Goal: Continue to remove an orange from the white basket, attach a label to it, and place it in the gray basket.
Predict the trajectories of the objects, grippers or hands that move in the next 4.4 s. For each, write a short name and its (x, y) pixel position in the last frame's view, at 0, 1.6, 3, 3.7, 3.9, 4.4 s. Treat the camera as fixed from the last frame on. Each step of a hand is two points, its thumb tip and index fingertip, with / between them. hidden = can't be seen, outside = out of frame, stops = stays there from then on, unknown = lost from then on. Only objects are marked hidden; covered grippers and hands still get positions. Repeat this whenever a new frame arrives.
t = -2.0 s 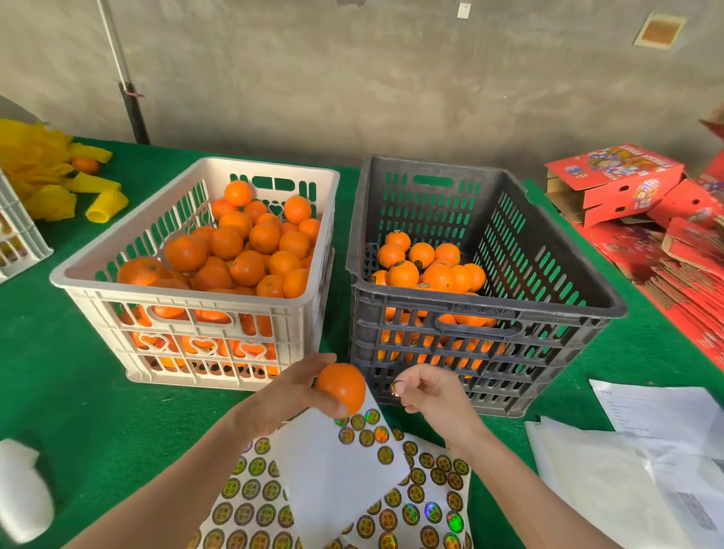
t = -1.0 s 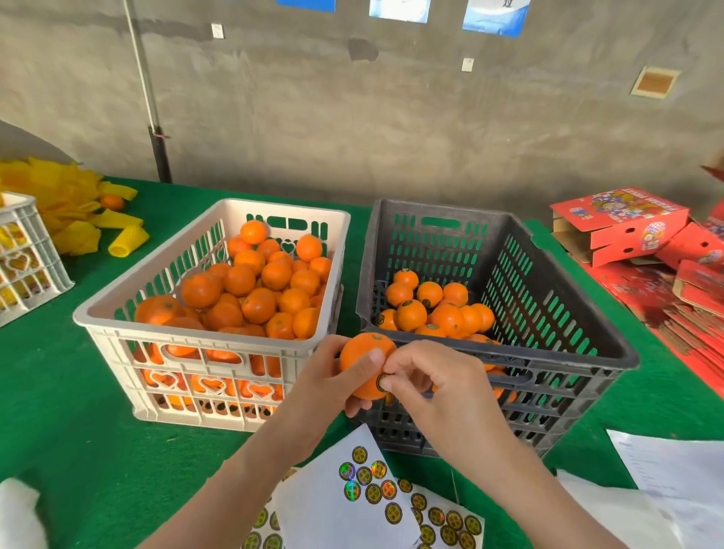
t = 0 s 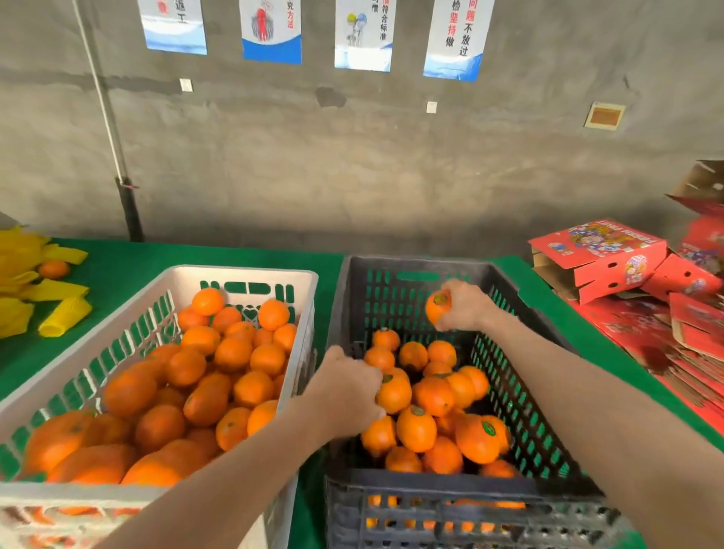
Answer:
orange: hidden (210, 402) outside outside outside (352, 516)
round gold sticker: hidden hidden hidden (445, 526) (454, 529) outside
left hand: (387, 396)/(372, 377) (219, 403)/(216, 382) outside outside/(404, 515) outside/(380, 509) (359, 506)/(369, 455)
right hand: (437, 329)/(445, 295) (290, 369)/(282, 362) outside outside/(440, 524) outside/(447, 508) outside

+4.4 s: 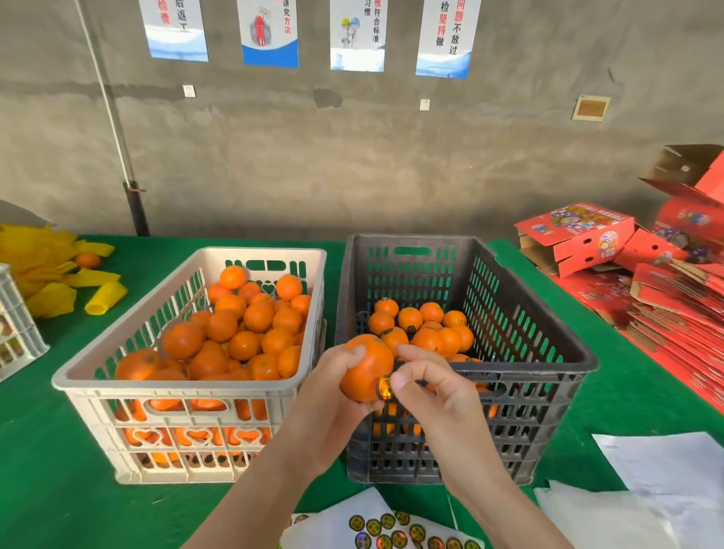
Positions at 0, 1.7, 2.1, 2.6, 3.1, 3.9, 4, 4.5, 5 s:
orange: (365, 368) (436, 308) hidden hidden hidden hidden hidden hidden hidden
orange: hidden hidden hidden hidden hidden (309, 476) (320, 487) (340, 471) (345, 478)
white label sheet with few stickers: (345, 529) (345, 529) (345, 529) (345, 529) (345, 529) outside outside outside outside
left hand: (369, 351)/(375, 341) (405, 351)/(392, 333) (402, 340)/(388, 338) unknown
right hand: (382, 378)/(383, 398) (440, 312)/(438, 301) (401, 289)/(407, 273) (295, 344)/(292, 341) (303, 330)/(299, 332) (376, 493)/(370, 487) (382, 488)/(373, 488) (376, 514)/(373, 493) (392, 482)/(390, 491)

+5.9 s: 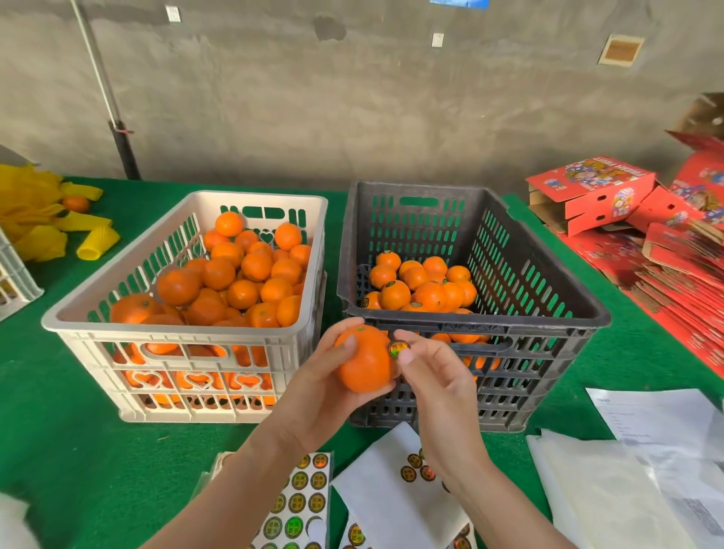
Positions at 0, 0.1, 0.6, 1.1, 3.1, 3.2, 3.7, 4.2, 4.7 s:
orange: (365, 359) (368, 356) (368, 352) (375, 333) (449, 260) stops
orange: hidden hidden hidden hidden (272, 249) (274, 262) (334, 375) (367, 427) (357, 418)
white label sheet with few stickers: (396, 492) (396, 492) (396, 492) (396, 492) (396, 492) (396, 492) (404, 499) (393, 519) (375, 533)
round gold sticker: (398, 350) (389, 355) (386, 359) (399, 334) hidden hidden hidden hidden hidden
left hand: (368, 344)/(378, 323) (370, 338)/(380, 320) (372, 328)/(384, 320) (351, 283)/(386, 285) (298, 271)/(281, 227) (307, 290)/(287, 235) (369, 419)/(347, 356) (388, 429)/(381, 421) (372, 414)/(369, 412)
right hand: (392, 359)/(394, 356) (397, 356)/(388, 360) (384, 355)/(390, 366) (356, 361)/(389, 289) (297, 271)/(279, 263) (319, 335)/(301, 339) (408, 434)/(428, 451) (397, 429)/(396, 434) (413, 460)/(399, 443)

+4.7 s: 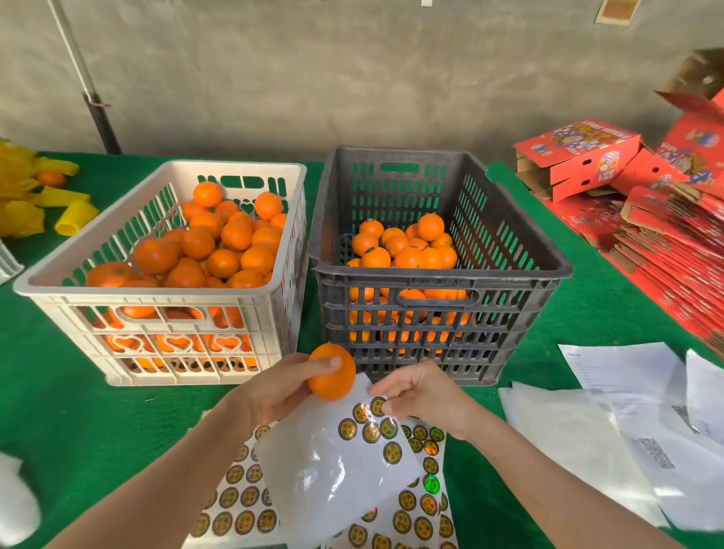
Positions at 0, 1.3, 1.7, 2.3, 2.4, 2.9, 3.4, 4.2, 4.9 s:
orange: (330, 371) (341, 314) (342, 314) (375, 193) (382, 168) (400, 230) hidden hidden hidden
orange: hidden hidden hidden hidden hidden hidden hidden (246, 284) (259, 312)
white label sheet with few stickers: (337, 464) (317, 436) (317, 436) hidden hidden hidden hidden hidden (329, 457)
round gold sticker: (379, 406) (352, 315) (353, 322) (385, 197) (386, 163) (393, 219) hidden hidden hidden
left hand: (343, 365)/(344, 367) (336, 288)/(355, 291) (337, 289)/(351, 290) (342, 198)/(351, 211) (359, 218)/(356, 218) (358, 243)/(357, 230) (318, 212)/(326, 203) (252, 283)/(252, 268) (294, 357)/(273, 280)
right hand: (383, 407)/(368, 392) (346, 313)/(350, 320) (344, 319)/(371, 287) (349, 222)/(379, 161) (363, 189)/(386, 142) (392, 233)/(413, 207) (301, 158)/(296, 147) (267, 233)/(265, 238) (345, 395)/(351, 397)

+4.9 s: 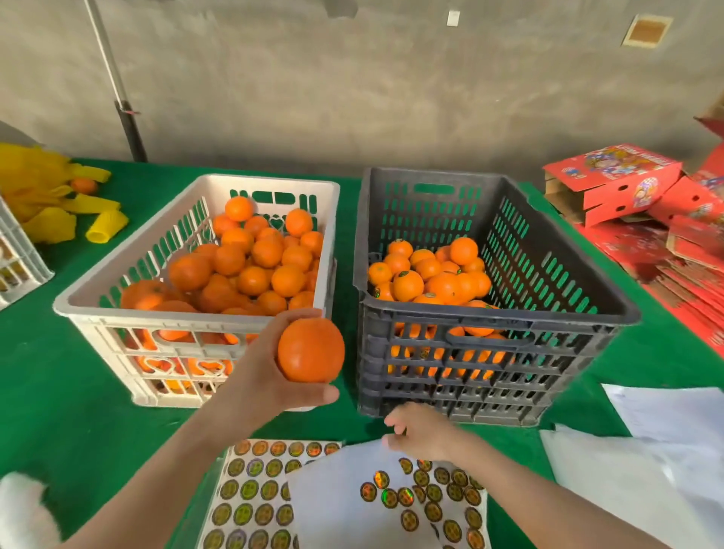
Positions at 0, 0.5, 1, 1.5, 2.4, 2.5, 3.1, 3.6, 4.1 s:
orange: (310, 351) (343, 429) (354, 410) (360, 418) (383, 377) (385, 377) (407, 348) (451, 180) (448, 254)
white label sheet with few stickers: (362, 500) (362, 525) (371, 493) (371, 501) (386, 499) (387, 498) (397, 472) (397, 472) hidden
round gold sticker: (381, 479) (383, 479) (390, 439) (393, 427) (403, 377) (401, 377) (415, 372) (458, 168) (446, 249)
left hand: (348, 404)/(323, 315) (364, 454)/(353, 418) (370, 421)/(364, 399) (375, 430)/(372, 407) (382, 359)/(388, 341) (385, 360)/(392, 339) (415, 342)/(416, 301) (404, 234)/(402, 219) (400, 268)/(398, 254)
right hand: (381, 433)/(385, 433) (370, 441)/(369, 439) (393, 438)/(386, 413) (391, 430)/(388, 427) (404, 380)/(399, 375) (400, 380)/(397, 379) (407, 370)/(423, 309) (437, 186)/(458, 166) (452, 267)/(461, 239)

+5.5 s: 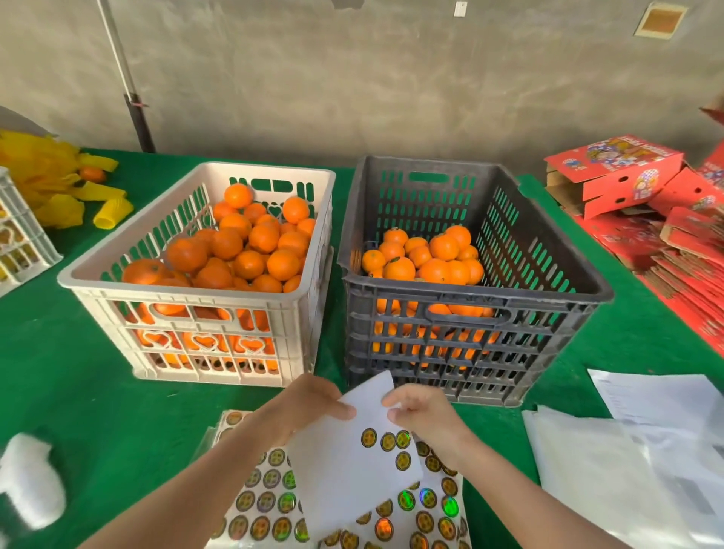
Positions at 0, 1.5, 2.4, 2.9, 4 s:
orange: hidden (173, 245) (208, 223) (299, 255) (473, 245)
round gold sticker: hidden hidden (244, 223) (308, 254) (473, 235)
left hand: (353, 411)/(342, 414) (154, 248)/(169, 225) (208, 232)/(222, 198) (304, 232)/(323, 235) (411, 255)/(405, 250)
right hand: (386, 412)/(378, 406) (230, 249)/(221, 199) (247, 224)/(243, 217) (310, 245)/(304, 253) (469, 259)/(477, 228)

